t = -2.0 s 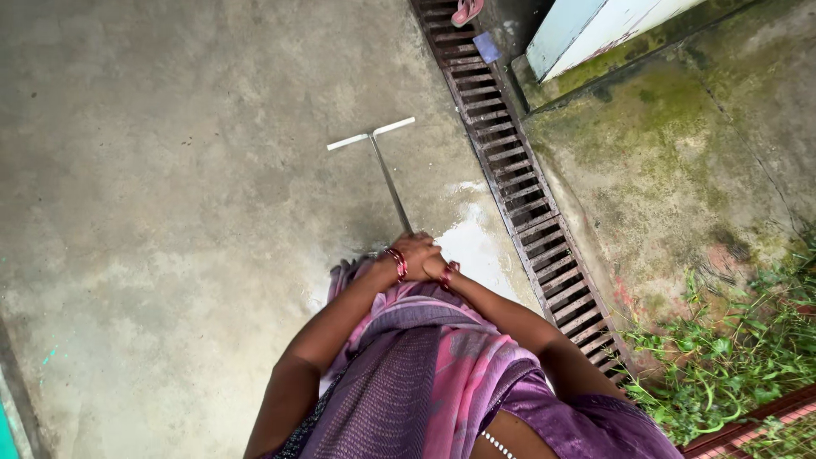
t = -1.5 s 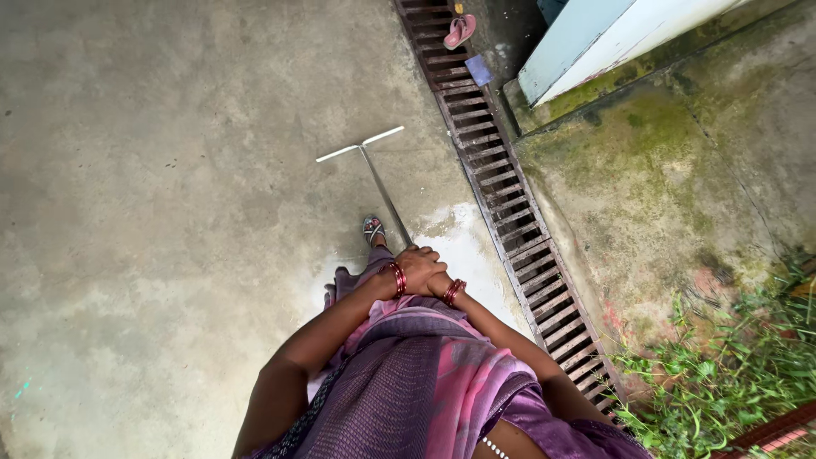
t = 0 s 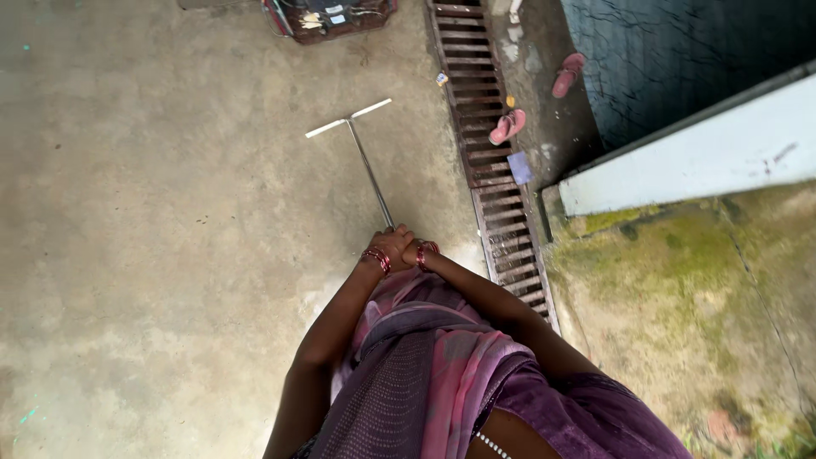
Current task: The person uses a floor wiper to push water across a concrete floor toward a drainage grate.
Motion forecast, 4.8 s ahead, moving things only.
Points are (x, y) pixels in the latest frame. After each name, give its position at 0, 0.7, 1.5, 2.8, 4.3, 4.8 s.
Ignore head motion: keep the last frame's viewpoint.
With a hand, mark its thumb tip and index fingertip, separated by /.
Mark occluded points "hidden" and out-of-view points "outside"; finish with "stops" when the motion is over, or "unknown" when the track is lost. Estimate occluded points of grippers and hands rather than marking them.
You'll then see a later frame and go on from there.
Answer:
long-handled metal floor wiper: (370, 173) (358, 157) (313, 155) (213, 165) (154, 110) (114, 91)
left hand: (417, 269)/(414, 240) (413, 238)/(404, 209) (392, 216)/(384, 192) (297, 218)/(283, 200) (218, 155)/(199, 126) (169, 147)/(156, 117)
right hand: (388, 256)/(380, 244) (386, 239)/(374, 232) (380, 222)/(373, 216) (292, 234)/(287, 232) (217, 171)/(216, 175) (169, 153)/(173, 157)

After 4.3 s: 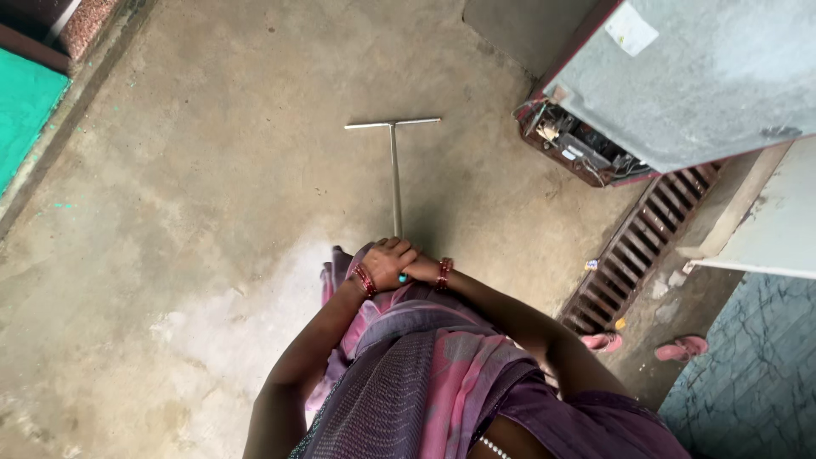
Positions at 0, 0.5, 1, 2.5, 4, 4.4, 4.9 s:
long-handled metal floor wiper: (395, 179) (379, 129) (366, 66) outside outside outside outside
left hand: (410, 271)/(420, 242) (380, 222)/(393, 192) (363, 165)/(375, 135) (376, 27)/outside outside outside outside
right hand: (391, 259)/(385, 252) (370, 207)/(367, 204) (354, 146)/(355, 149) (360, 24)/(357, 24) outside outside outside

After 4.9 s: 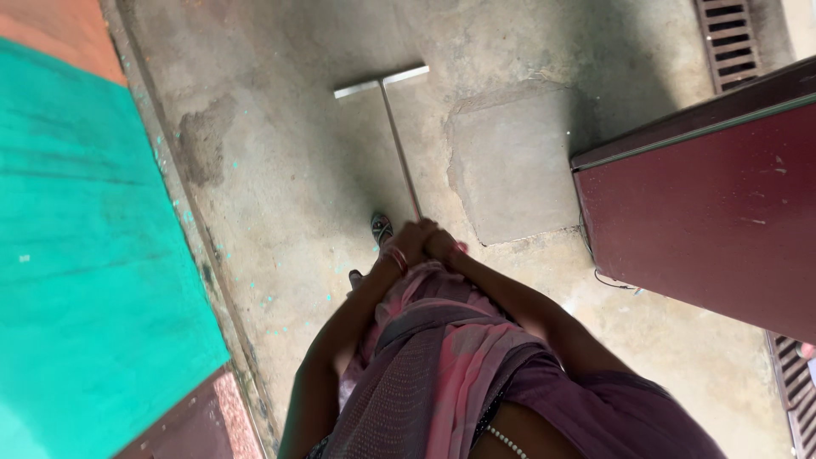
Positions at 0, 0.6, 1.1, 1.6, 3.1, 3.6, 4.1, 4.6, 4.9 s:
long-handled metal floor wiper: (400, 149) (404, 97) (400, 69) (413, 4) outside outside outside outside outside
left hand: (433, 256)/(440, 229) (395, 203)/(401, 178) (408, 175)/(412, 143) (394, 109)/(409, 85) outside outside outside outside outside
right hand: (421, 252)/(416, 243) (380, 204)/(375, 197) (400, 178)/(393, 170) (388, 112)/(378, 105) outside outside outside outside outside

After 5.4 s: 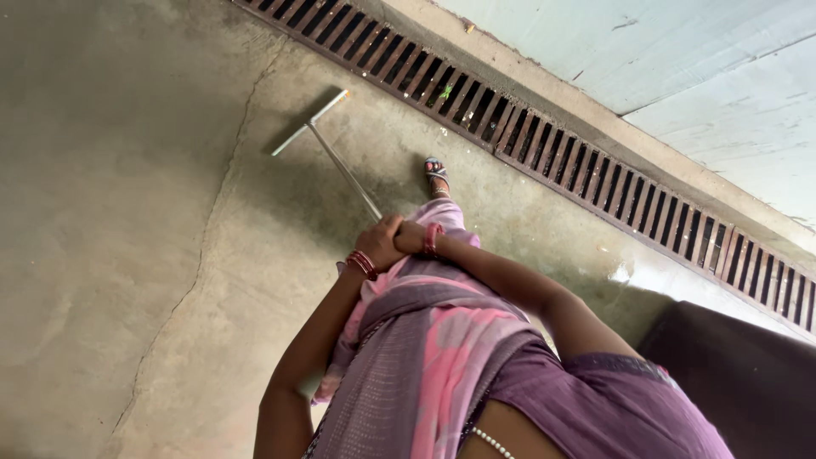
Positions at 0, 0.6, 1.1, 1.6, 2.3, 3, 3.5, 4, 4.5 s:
long-handled metal floor wiper: (343, 168) (362, 108) (363, 87) (344, 75) (279, 86) (205, 76) (162, 51) (119, 2) outside
left hand: (412, 247)/(403, 219) (436, 195)/(426, 160) (434, 171)/(425, 143) (445, 131)/(422, 114) (385, 115)/(367, 97) (309, 100)/(286, 75) (259, 71)/(239, 53) (218, 30)/(196, 10) (180, 24)/(158, 2)
right hand: (390, 240)/(385, 237) (416, 203)/(415, 205) (413, 189)/(415, 194) (421, 168)/(418, 172) (374, 135)/(370, 136) (318, 121)/(310, 118) (274, 97)/(267, 100) (238, 58)/(229, 60) (206, 60)/(198, 62)

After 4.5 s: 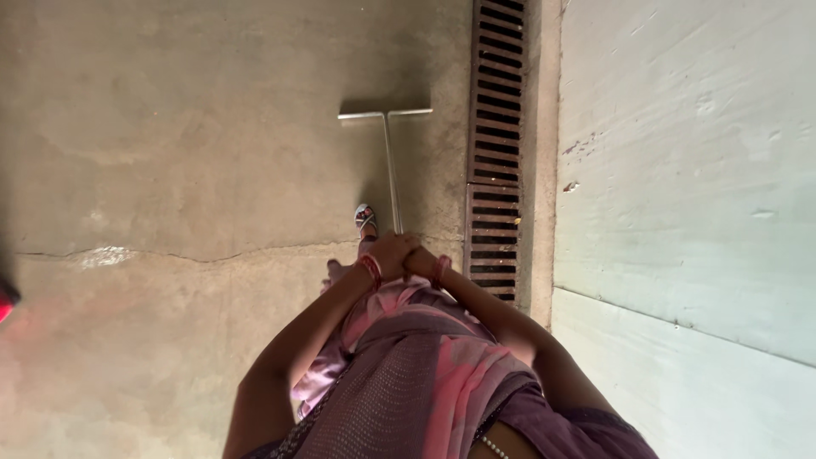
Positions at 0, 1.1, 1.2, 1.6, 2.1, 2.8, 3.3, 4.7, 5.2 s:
long-handled metal floor wiper: (391, 172) (368, 43) (368, 41) outside outside outside outside outside outside
left hand: (407, 275)/(416, 249) (378, 142)/(387, 118) (376, 134)/(384, 115) (374, 53)/(384, 35) (366, 7)/outside outside outside outside outside
right hand: (396, 271)/(392, 261) (372, 155)/(374, 150) (368, 142)/(366, 137) (375, 78)/(367, 77) (363, 29)/(359, 28) outside outside outside outside

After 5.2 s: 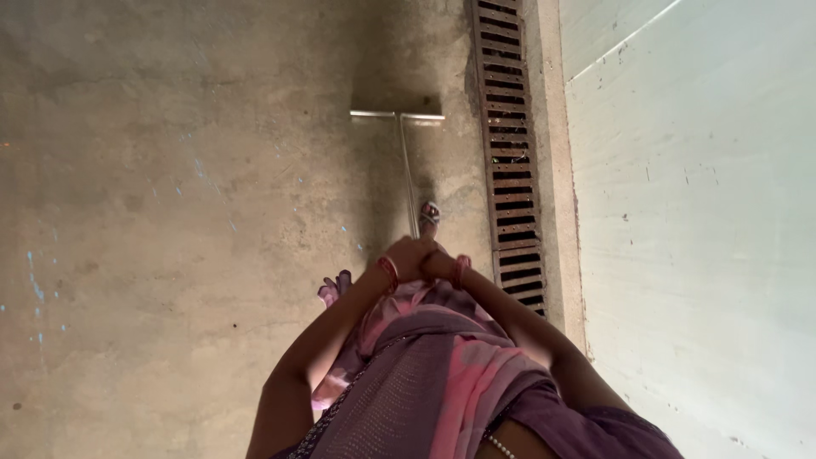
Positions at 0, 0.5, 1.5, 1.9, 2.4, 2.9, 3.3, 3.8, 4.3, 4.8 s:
long-handled metal floor wiper: (408, 175) (417, 94) outside outside outside outside outside outside (206, 13) (172, 14)
left hand: (428, 278)/(433, 250) (440, 189)/(441, 163) (435, 64)/(433, 40) (445, 27)/(429, 19) outside outside outside outside outside outside
right hand: (420, 273)/(412, 268) (424, 202)/(422, 199) (434, 89)/(432, 88) (427, 73)/(423, 70) (411, 23)/(408, 24) outside outside/(388, 5) outside/(364, 0) (322, 25)/(319, 30) (291, 28)/(292, 32)

